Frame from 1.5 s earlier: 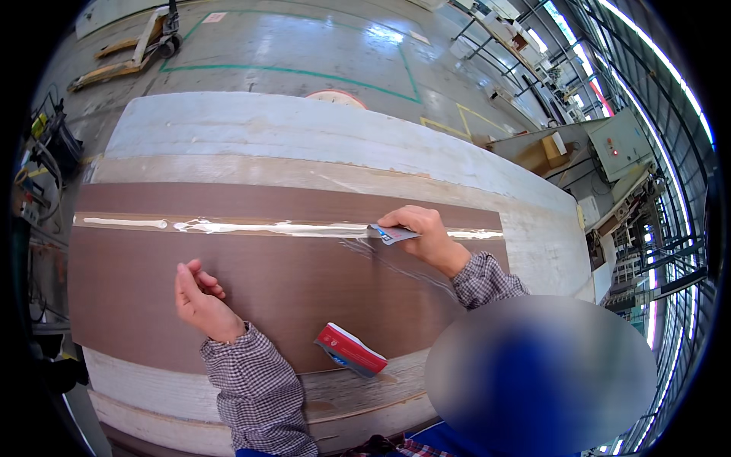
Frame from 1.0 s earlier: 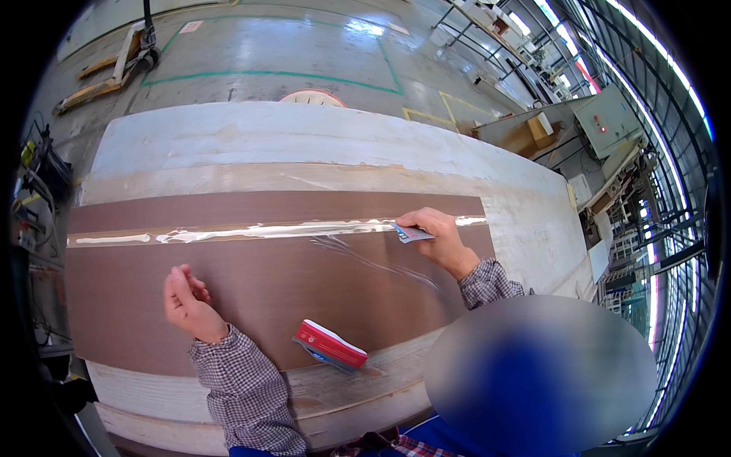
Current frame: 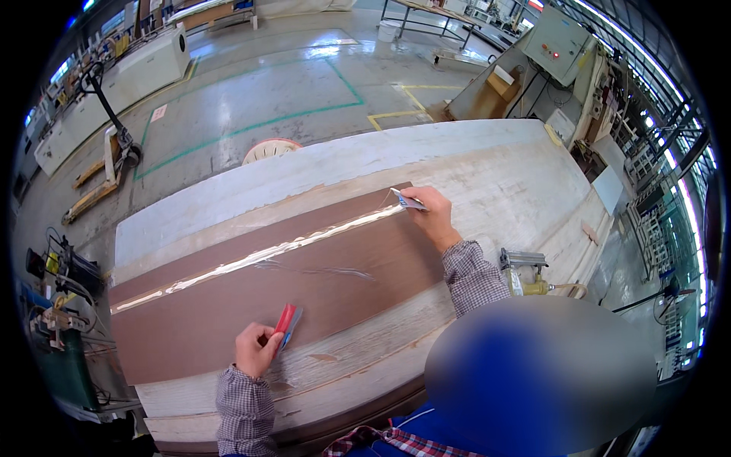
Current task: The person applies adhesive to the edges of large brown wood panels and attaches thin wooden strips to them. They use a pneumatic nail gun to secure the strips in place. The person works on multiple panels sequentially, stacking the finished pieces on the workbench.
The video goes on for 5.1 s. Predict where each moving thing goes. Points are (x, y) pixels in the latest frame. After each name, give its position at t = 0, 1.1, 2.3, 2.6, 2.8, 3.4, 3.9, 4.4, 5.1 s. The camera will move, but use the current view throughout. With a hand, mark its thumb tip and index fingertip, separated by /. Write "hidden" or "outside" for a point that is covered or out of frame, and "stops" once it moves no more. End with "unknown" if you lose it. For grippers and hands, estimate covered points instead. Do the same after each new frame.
small blue and white glue spreader card: (408, 200) (462, 335) hidden hidden hidden hidden hidden hidden hidden
red and white flattened carton: (287, 323) (446, 325) (400, 397) hidden hidden hidden hidden hidden hidden
left hand: (277, 335)/(273, 336) (452, 340)/(449, 335) (403, 394)/(404, 392) (416, 390)/(420, 391) (417, 412)/(416, 414) (427, 429)/(420, 427) (421, 417)/(407, 407) (416, 420)/(408, 408) (406, 416)/(397, 413)
right hand: (407, 200)/(407, 193) (487, 318)/(481, 315) (449, 392)/(442, 388) (476, 396)/(474, 396) (501, 402)/(497, 404) (467, 389)/(460, 384) (456, 387)/(454, 375) (463, 378)/(464, 371) (453, 390)/(453, 378)

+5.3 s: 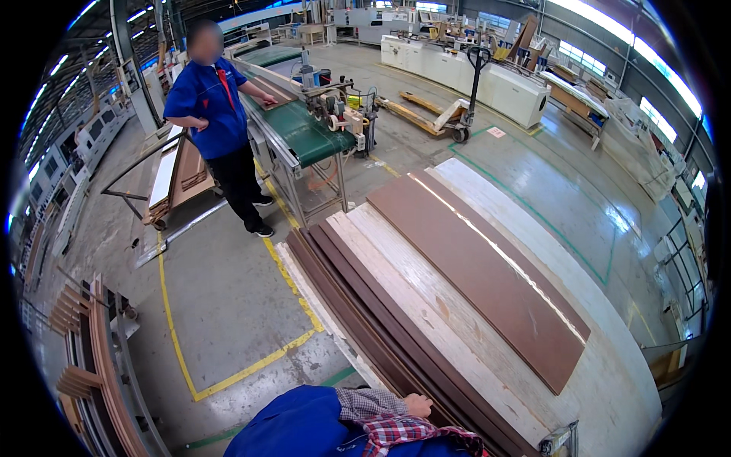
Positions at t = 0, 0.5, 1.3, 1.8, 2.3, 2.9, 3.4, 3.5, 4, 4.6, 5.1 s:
large brown wood panel: (482, 272) (482, 272) (482, 272) (482, 272) (482, 272) (482, 272) (482, 272) (482, 272) (482, 272) (482, 272) (468, 293)
thin brown wooden strip: (411, 327) (411, 327) (422, 369) (456, 291) (483, 281) (485, 274) (489, 272) (488, 273) (485, 272) (483, 280) (479, 276)
left hand: (420, 419)/(418, 413) (401, 409)/(391, 394) (423, 341)/(436, 315) (443, 244)/(452, 228) (463, 238)/(472, 225) (482, 252)/(481, 240) (483, 256)/(485, 243) (483, 256)/(485, 243) (483, 251)/(484, 235) unknown
right hand: (456, 442)/(463, 440) (454, 450)/(458, 449) (499, 403)/(507, 395) (532, 315)/(542, 303) (536, 303)/(544, 295) (543, 310)/(550, 301) (545, 311)/(551, 304) (545, 311)/(551, 304) (545, 311)/(552, 301) (538, 308)/(554, 300) (524, 354)/(549, 352)

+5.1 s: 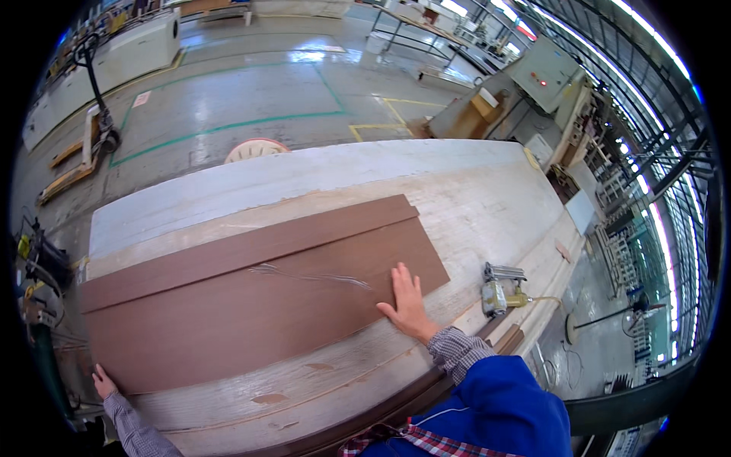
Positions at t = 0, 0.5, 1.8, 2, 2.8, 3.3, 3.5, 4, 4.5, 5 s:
large brown wood panel: (263, 299) (315, 277) (415, 195) (412, 191) (386, 214) (418, 226) (430, 232) (437, 246) (449, 239) (449, 239)
thin brown wooden strip: (251, 248) (296, 229) (437, 164) (441, 163) (411, 170) (457, 178) (476, 184) (471, 200) (513, 191) (513, 191)
pneumatic nail gun: (503, 289) (503, 289) (565, 275) (574, 254) hidden hidden hidden (576, 243) (581, 230) (571, 190)
right hand: (385, 305)/(404, 272) (444, 286)/(456, 271) (567, 287)/(566, 281) (575, 265)/(573, 259) (541, 193)/(539, 188) (534, 185)/(532, 184) (544, 197)/(544, 197) (573, 241)/(575, 235) (583, 239)/(581, 234) (568, 193)/(571, 196)

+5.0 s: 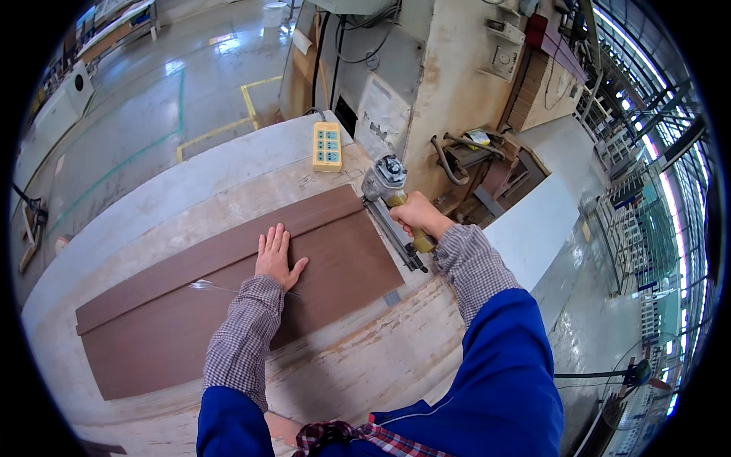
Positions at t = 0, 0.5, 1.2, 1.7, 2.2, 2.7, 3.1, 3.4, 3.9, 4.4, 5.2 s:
pneumatic nail gun: (395, 209) (393, 210) (376, 244) (81, 341) (71, 336) (71, 334) (90, 360) (133, 438) outside stops
right hand: (394, 214)/(403, 222) (398, 217)/(405, 223) (377, 235)/(382, 237) (101, 326)/(104, 327) (84, 322)/(84, 322) (83, 319)/(84, 320) (99, 350)/(98, 342) (151, 426)/(140, 410) outside/(176, 434) (108, 444)/(99, 431) unknown

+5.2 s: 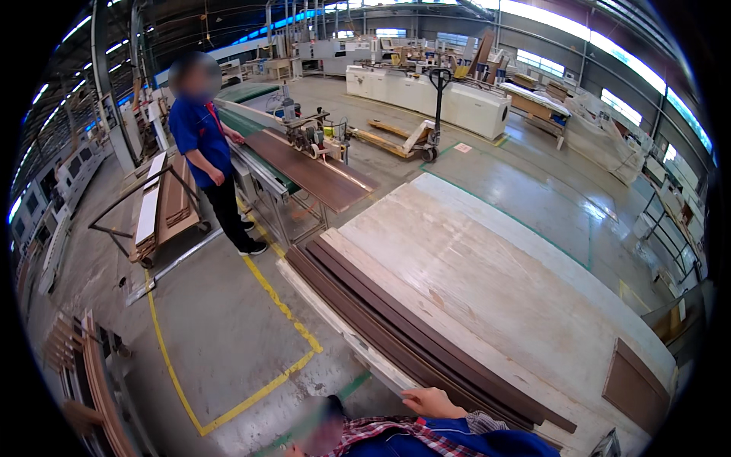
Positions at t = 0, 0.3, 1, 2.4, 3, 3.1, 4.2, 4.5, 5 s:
left hand: (304, 426)/(304, 428) (273, 366)/(277, 371) (356, 327)/(357, 312) (361, 338)/(367, 321) (361, 345)/(368, 330) (361, 346)/(369, 331) (375, 280)/(373, 267) (361, 253)/(356, 247) (362, 272)/(359, 261)
right hand: (408, 402)/(406, 393) (395, 380)/(395, 376) (413, 371)/(426, 358) (410, 368)/(415, 367) (401, 375)/(412, 366) (400, 378)/(412, 367) (401, 378)/(412, 365) (400, 376)/(411, 364) (394, 373)/(405, 361)

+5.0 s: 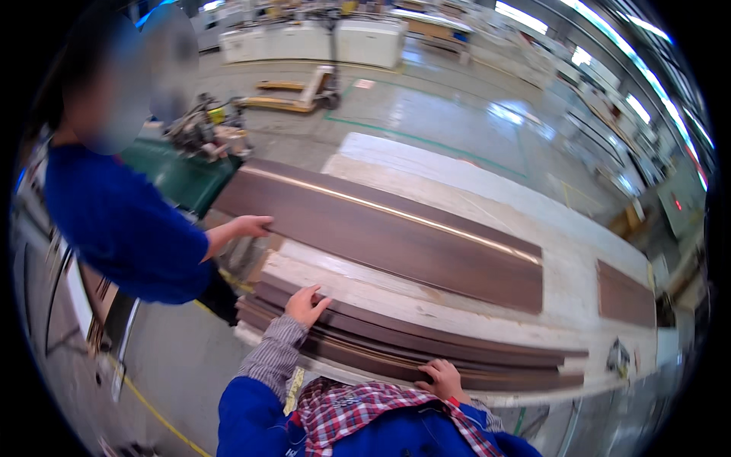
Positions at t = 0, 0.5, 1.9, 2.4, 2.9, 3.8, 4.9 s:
thin dark brown wooden strip: (417, 331) (442, 324) (430, 337) (400, 273) (412, 272) (427, 228) (392, 223)
left hand: (329, 302)/(317, 286) (343, 327)/(339, 308) (350, 317)/(335, 310) (332, 259)/(332, 242) (309, 240)/(306, 225) (322, 206)/(326, 192) (349, 212)/(349, 198)
right hand: (416, 385)/(421, 370) (416, 336)/(419, 319) (487, 347)/(498, 348) (465, 286)/(475, 285) (439, 269)/(448, 257) (457, 239)/(462, 230) (466, 244)/(471, 234)

